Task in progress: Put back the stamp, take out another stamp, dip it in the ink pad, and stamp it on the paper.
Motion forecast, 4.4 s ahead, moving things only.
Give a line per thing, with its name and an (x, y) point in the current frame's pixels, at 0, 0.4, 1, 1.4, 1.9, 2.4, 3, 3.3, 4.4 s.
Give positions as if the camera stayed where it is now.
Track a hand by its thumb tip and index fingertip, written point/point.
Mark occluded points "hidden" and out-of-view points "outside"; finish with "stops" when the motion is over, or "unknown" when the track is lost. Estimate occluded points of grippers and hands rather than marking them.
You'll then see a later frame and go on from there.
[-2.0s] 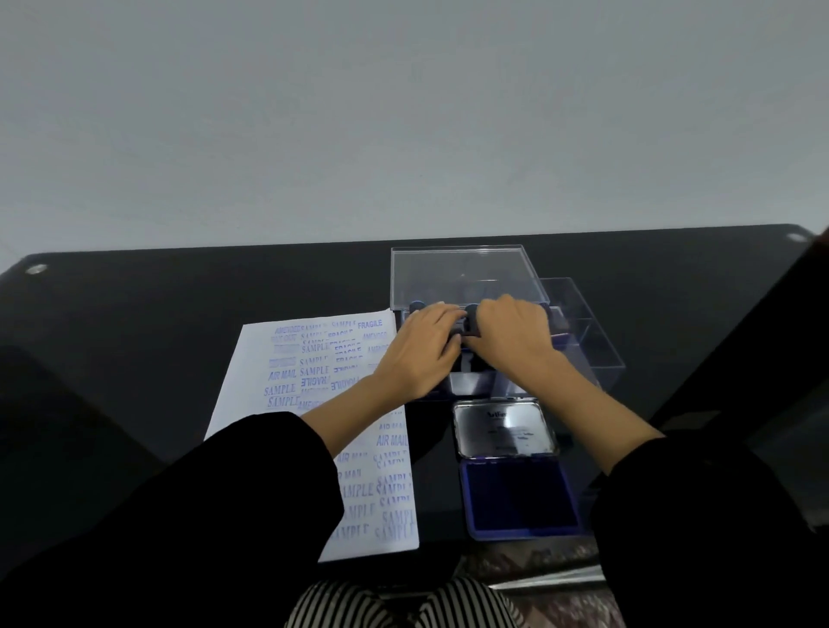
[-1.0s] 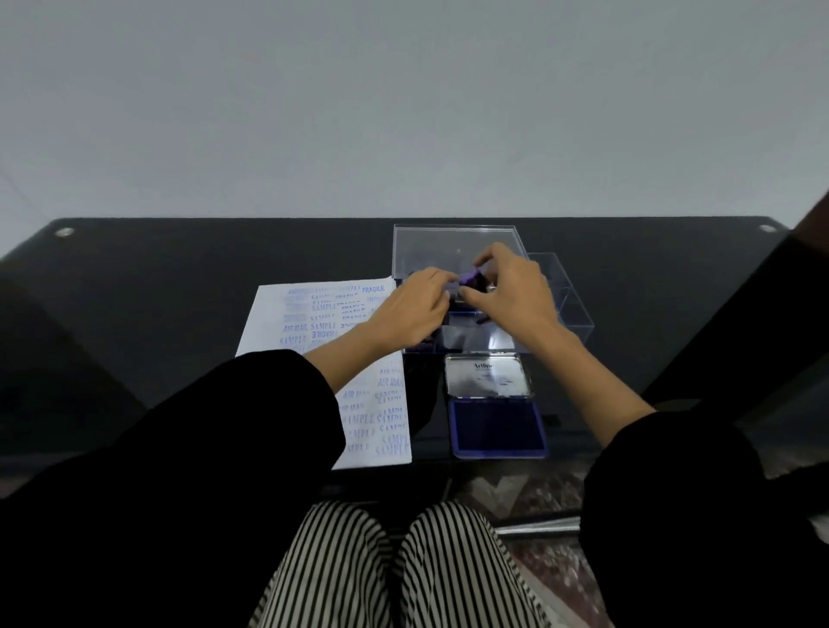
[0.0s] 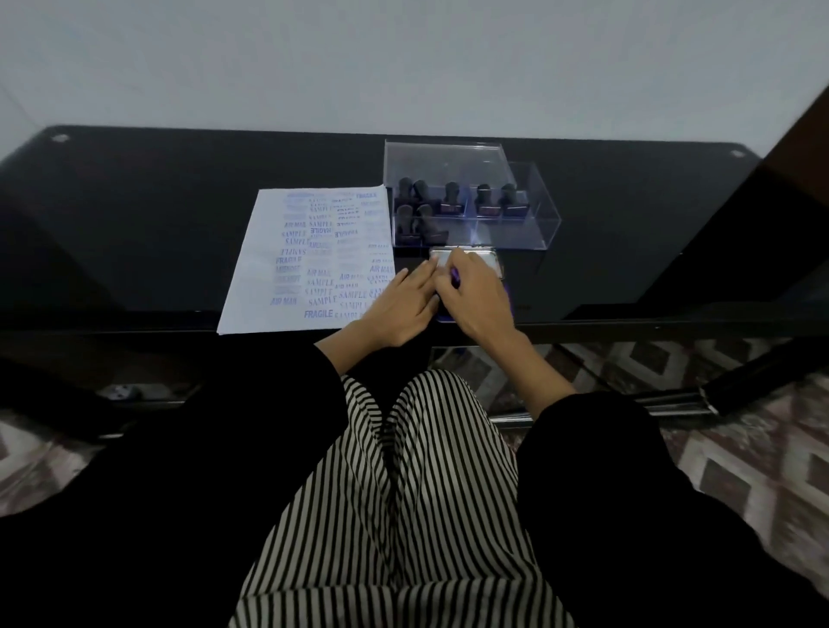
right hand: (442, 269)/(453, 282) (441, 273)/(447, 285) (450, 256)/(457, 275) (444, 262)/(454, 281) (442, 271)/(446, 285) (451, 254)/(461, 274) (450, 254)/(459, 274) (450, 263)/(460, 278) (446, 269)/(454, 284)

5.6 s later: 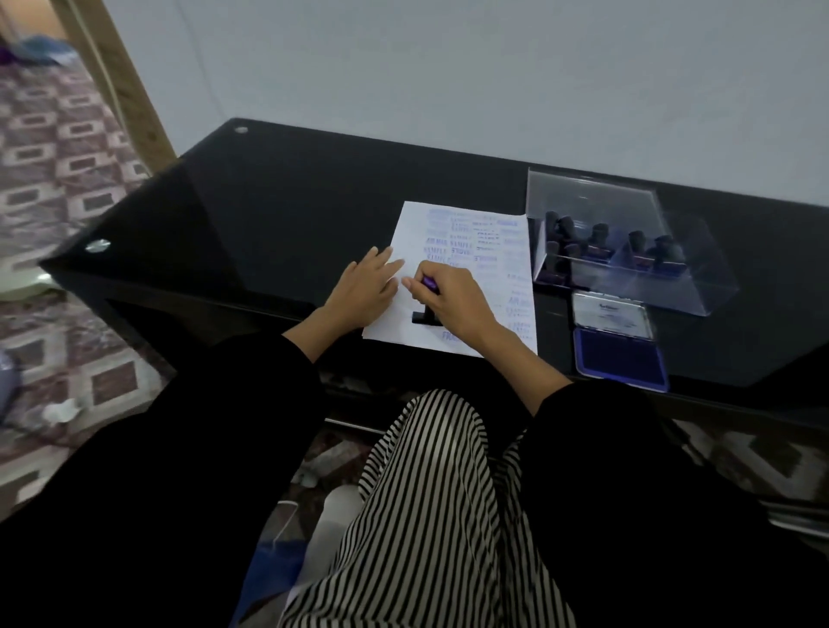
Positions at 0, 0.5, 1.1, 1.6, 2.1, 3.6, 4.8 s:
rubber stamp with purple and black handle: (429, 300) (422, 306) (419, 310) (417, 311) (418, 312) (520, 294) (622, 331)
left hand: (393, 275)/(398, 256) (396, 284)/(397, 259) (396, 286)/(397, 260) (396, 287)/(397, 260) (396, 286)/(396, 260) (404, 283)/(397, 262) (601, 376)/(593, 304)
right hand: (405, 278)/(424, 298) (402, 286)/(422, 303) (403, 291)/(421, 308) (407, 296)/(421, 309) (408, 299)/(421, 310) (517, 264)/(518, 291) (623, 310)/(626, 318)

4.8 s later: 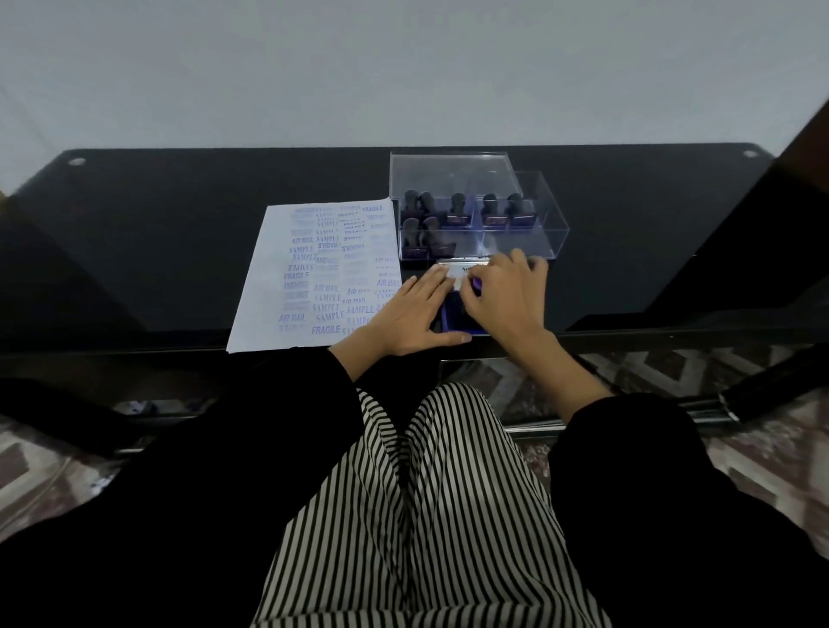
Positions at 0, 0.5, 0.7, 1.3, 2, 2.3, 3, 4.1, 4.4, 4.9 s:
right hand: (469, 269)/(479, 276) (466, 269)/(472, 280) (468, 283)/(472, 296) (470, 261)/(471, 274) (476, 301)/(475, 312) (475, 287)/(475, 297) (472, 292)/(475, 302) (475, 275)/(477, 292) (473, 267)/(475, 285) (474, 271)/(476, 292)

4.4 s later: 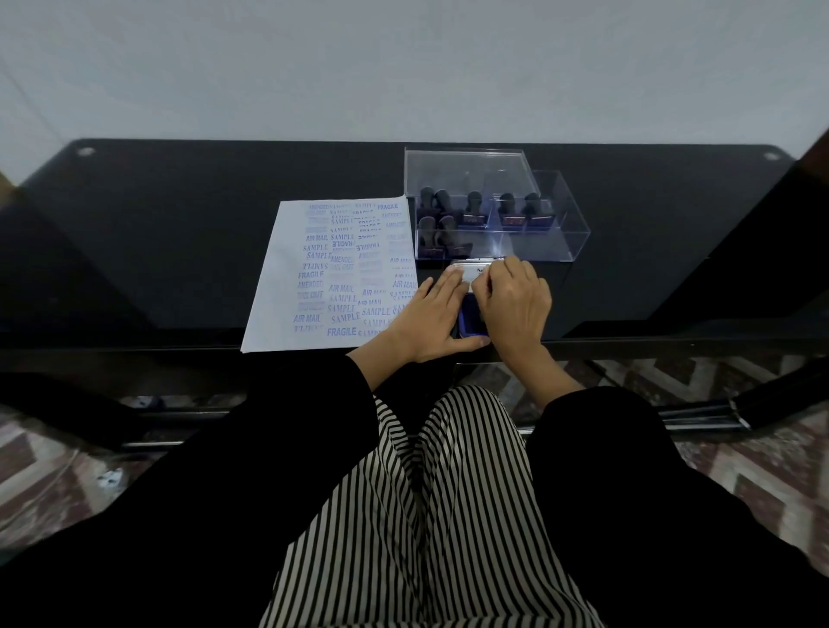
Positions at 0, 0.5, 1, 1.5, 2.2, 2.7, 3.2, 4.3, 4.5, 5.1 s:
rubber stamp with purple and black handle: hidden hidden (491, 296) (492, 297) (491, 293) (459, 275) (301, 301) (289, 320) stops
left hand: (487, 338)/(468, 274) (487, 338)/(467, 276) (487, 338)/(467, 276) (486, 338)/(466, 277) (473, 333)/(452, 271) (301, 270)/(314, 250) (266, 298)/(271, 271) stops
right hand: (494, 270)/(495, 288) (495, 274)/(496, 295) (495, 274)/(496, 293) (496, 276)/(496, 297) (497, 276)/(494, 298) (454, 235)/(460, 265) (275, 271)/(300, 297) (277, 289)/(288, 308) (290, 298)/(292, 307) (288, 293)/(292, 306)

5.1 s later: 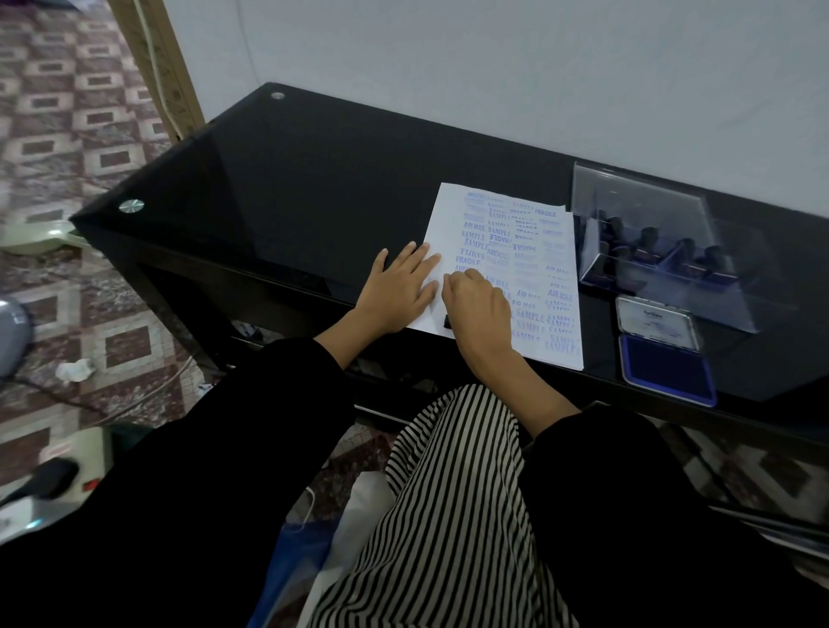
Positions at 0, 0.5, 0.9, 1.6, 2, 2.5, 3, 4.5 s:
rubber stamp with purple and black handle: (452, 308) (453, 308) (491, 294) (649, 287) (719, 322) (700, 327) (683, 331) (692, 328)
left hand: (432, 279)/(435, 250) (431, 278)/(434, 250) (432, 280)/(435, 251) (472, 274)/(472, 247) (620, 329)/(624, 299) (634, 374)/(626, 307) (634, 378)/(625, 308) (628, 348)/(626, 306)
right hand: (460, 282)/(457, 295) (462, 286)/(456, 297) (496, 250)/(500, 288) (638, 276)/(639, 276) (690, 309)/(709, 329) (703, 305)/(698, 343) (684, 322)/(683, 343) (698, 311)/(689, 341)

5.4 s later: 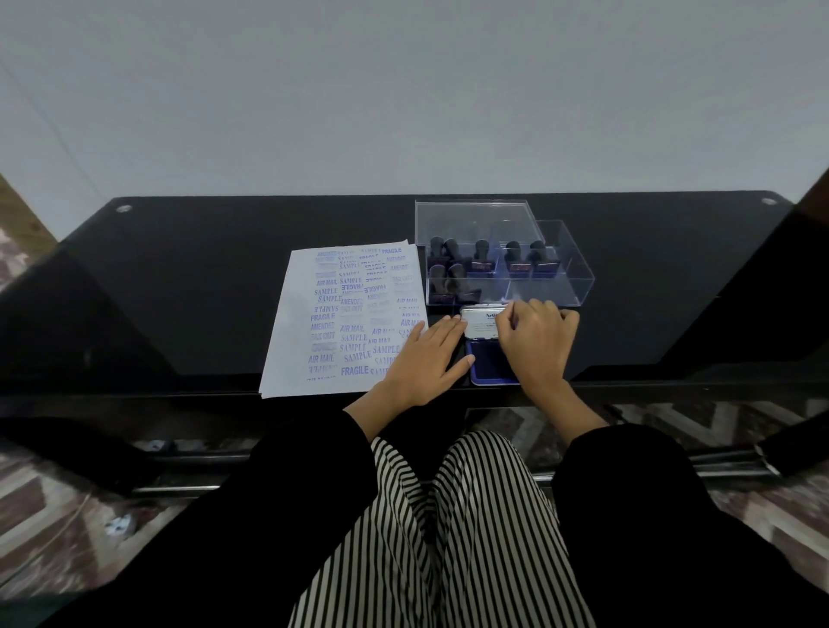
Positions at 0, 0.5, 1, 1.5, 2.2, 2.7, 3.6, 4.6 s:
rubber stamp with purple and black handle: (513, 325) (519, 349) (514, 322) (512, 320) (512, 320) (509, 315) (322, 213) (298, 242)
left hand: (470, 353)/(463, 316) (471, 354)/(463, 316) (470, 353)/(463, 316) (470, 353)/(463, 315) (472, 353)/(463, 315) (472, 353)/(463, 314) (289, 263)/(280, 243) (300, 274)/(281, 250)
right hand: (515, 309)/(516, 336) (524, 329)/(524, 350) (517, 306)/(518, 333) (515, 310)/(517, 332) (510, 305)/(515, 334) (508, 302)/(514, 330) (300, 186)/(313, 210) (280, 221)/(293, 237)

